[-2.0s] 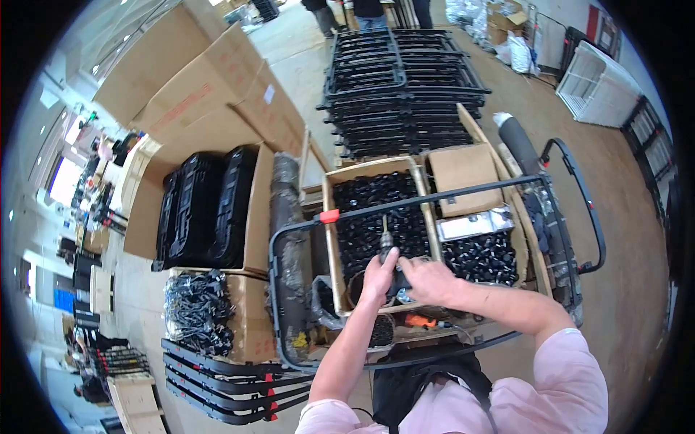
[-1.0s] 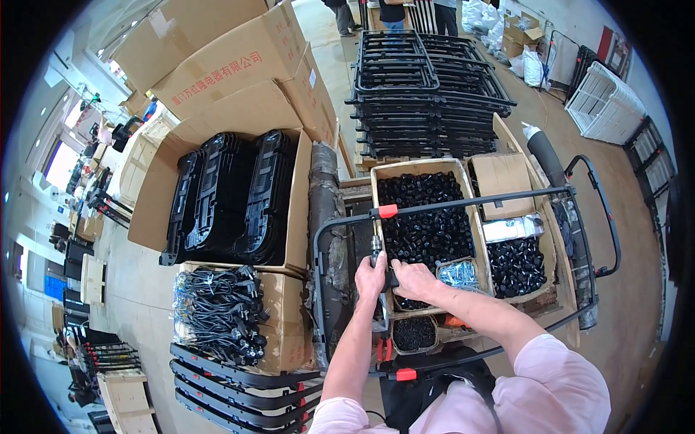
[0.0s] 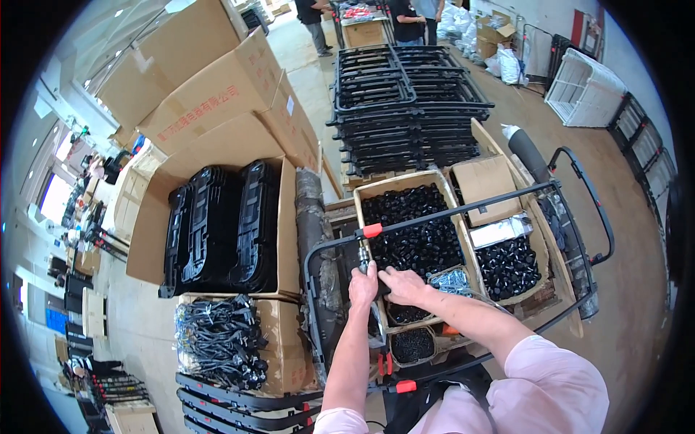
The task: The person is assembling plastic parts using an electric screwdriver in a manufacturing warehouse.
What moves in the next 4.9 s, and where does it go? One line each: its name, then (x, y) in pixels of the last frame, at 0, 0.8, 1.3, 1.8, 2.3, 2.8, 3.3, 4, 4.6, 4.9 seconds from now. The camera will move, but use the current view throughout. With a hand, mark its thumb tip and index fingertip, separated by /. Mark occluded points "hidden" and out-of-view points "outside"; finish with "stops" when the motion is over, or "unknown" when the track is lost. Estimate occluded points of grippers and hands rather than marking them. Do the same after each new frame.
pneumatic drill driver: (367, 268) (367, 276) (383, 276) (382, 275) (382, 270) (380, 266) (380, 266) (380, 270) (412, 334) (419, 408)
left hand: (373, 262)/(358, 272) (376, 270)/(359, 280) (392, 271)/(376, 281) (390, 269)/(375, 279) (389, 265)/(373, 275) (389, 261)/(372, 271) (389, 261)/(371, 269) (389, 265)/(370, 274) (423, 330)/(412, 333) (431, 406)/(420, 405)
right hand: (388, 295)/(386, 278) (387, 303)/(384, 286) (402, 305)/(402, 280) (402, 302)/(402, 281) (401, 298)/(400, 271) (400, 295)/(399, 265) (400, 293)/(395, 274) (401, 297)/(397, 282) (433, 367)/(432, 342) (440, 425)/(437, 410)

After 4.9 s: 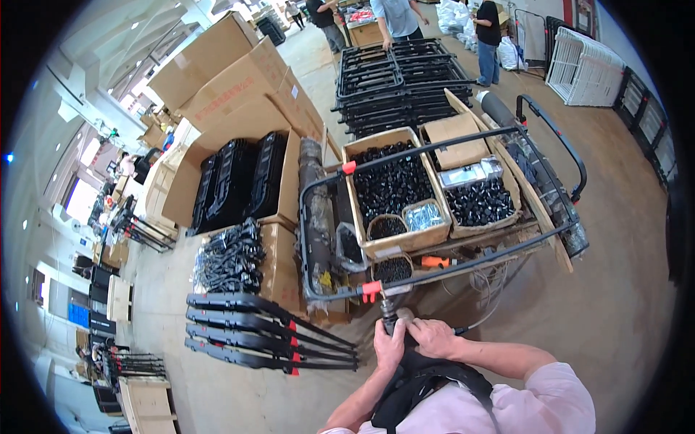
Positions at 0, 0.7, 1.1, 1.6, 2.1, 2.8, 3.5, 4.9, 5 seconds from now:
pneumatic drill driver: (391, 321) (378, 333) (371, 329) (373, 322) (372, 321) (376, 331) (385, 324) stops
left hand: (401, 319)/(393, 322) (383, 325)/(384, 332) (377, 320)/(378, 329) (380, 315)/(377, 323) (379, 315)/(378, 322) (383, 325)/(382, 333) (391, 318)/(390, 326) (396, 318)/(392, 324) (397, 322)/(394, 327)
right hand: (415, 347)/(408, 324) (399, 354)/(396, 334) (391, 354)/(391, 333) (392, 348)/(392, 325) (390, 347)/(389, 334) (397, 356)/(395, 341) (404, 351)/(405, 330) (405, 349)/(404, 334) (406, 353)/(404, 337)

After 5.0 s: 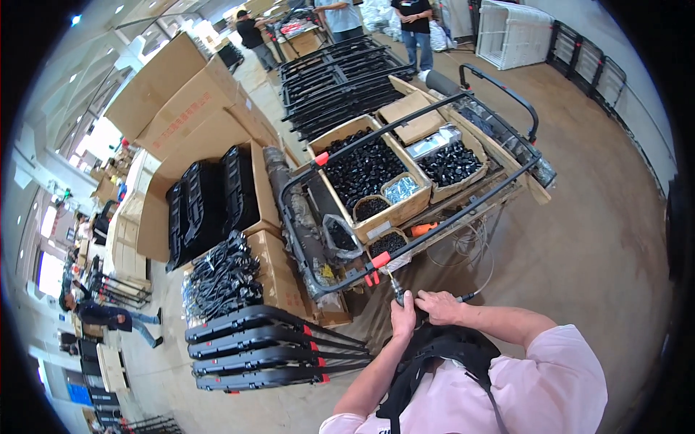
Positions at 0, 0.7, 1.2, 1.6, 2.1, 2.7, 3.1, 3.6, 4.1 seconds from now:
pneumatic drill driver: (401, 297) (486, 222) (484, 203) (493, 201) stops
black plastic screw knob: hidden hidden hidden (435, 163) (437, 147) (452, 93) stops
black plastic screw knob: hidden hidden hidden hidden (446, 154) (475, 152) (509, 148) (541, 160) (536, 162)
left hand: (408, 293)/(405, 301) (449, 214)/(448, 213) (442, 161)/(438, 157) (431, 156)/(434, 162) (436, 141)/(435, 149) (453, 96)/(450, 94) (453, 100)/(456, 94) stops
right hand: (428, 319)/(421, 305) (486, 242)/(491, 228) (489, 218)/(492, 205) (505, 188)/(504, 191) (446, 161)/(445, 158) (477, 155)/(475, 154) (512, 152)/(507, 147) (539, 164)/(540, 158) (538, 168)/(535, 160)

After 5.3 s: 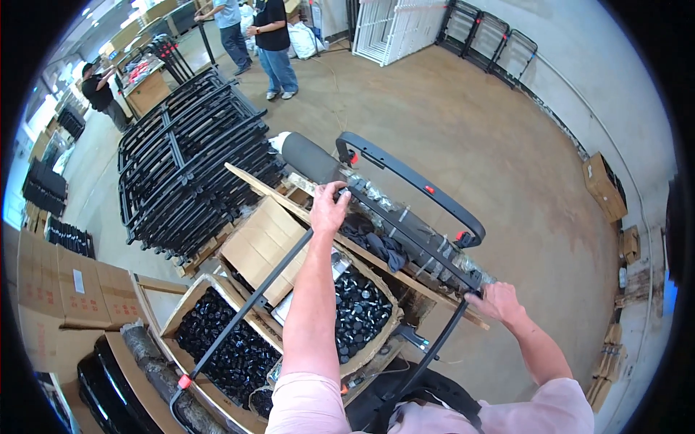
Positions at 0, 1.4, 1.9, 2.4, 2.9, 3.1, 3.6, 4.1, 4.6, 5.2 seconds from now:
left hand: (349, 194)/(344, 185) (349, 191)/(344, 185) (354, 194)/(336, 174) (349, 187)/(320, 166) (352, 190)/(335, 196) (346, 188)/(343, 188) (217, 353)/(215, 351) outside outside unknown
right hand: (473, 296)/(488, 296) (487, 304)/(487, 298) (469, 292)/(481, 298) (469, 292)/(482, 300) (467, 293)/(479, 294) (471, 290)/(481, 286) (492, 258)/(496, 258) (451, 312)/(461, 305) (404, 368)/(414, 356) (322, 425)/(326, 410)

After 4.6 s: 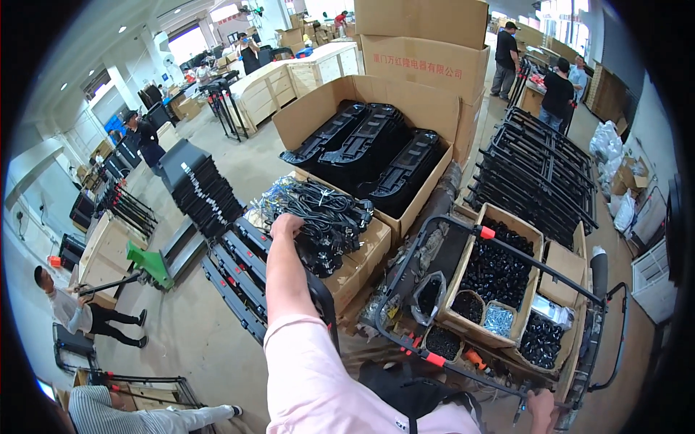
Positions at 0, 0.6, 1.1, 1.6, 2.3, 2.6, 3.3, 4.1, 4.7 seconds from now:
black power cord: (298, 225) (303, 190) (449, 266) (492, 316) (518, 347) (521, 367) (516, 382) (490, 416) (466, 424)
left hand: (300, 223)/(296, 232) (309, 199)/(311, 197) (446, 288)/(446, 290) (489, 313)/(487, 327) (511, 366)/(505, 378) (520, 376)/(516, 384) (516, 404)/(502, 415) (412, 409)/(413, 399) (443, 398)/(452, 399)
right hand: (532, 393)/(537, 396) (514, 350)/(519, 350) (491, 252)/(495, 241) (525, 267)/(517, 270) (564, 282)/(561, 286) (582, 291)/(576, 294) (559, 277)/(558, 288) (505, 384)/(492, 397) (471, 426)/outside

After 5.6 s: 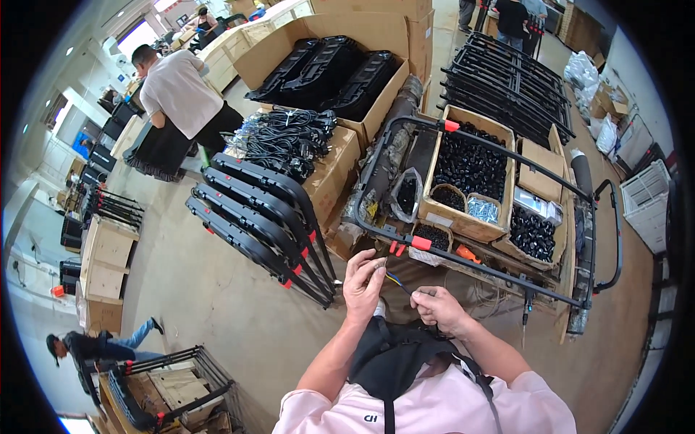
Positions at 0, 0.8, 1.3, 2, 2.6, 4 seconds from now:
black power cord: (413, 294) (394, 283) (388, 278) (382, 275) (374, 268) (377, 242)
left hand: (382, 268)/(381, 260) (378, 247)/(387, 249) (374, 248)/(380, 249) (377, 243)/(380, 249) (359, 276)/(359, 279) (358, 273)/(364, 273)
right hand: (416, 293)/(417, 306) (395, 278)/(395, 288) (390, 274)/(389, 284) (383, 273)/(382, 283) (375, 264)/(370, 268) (399, 199)/(394, 208)

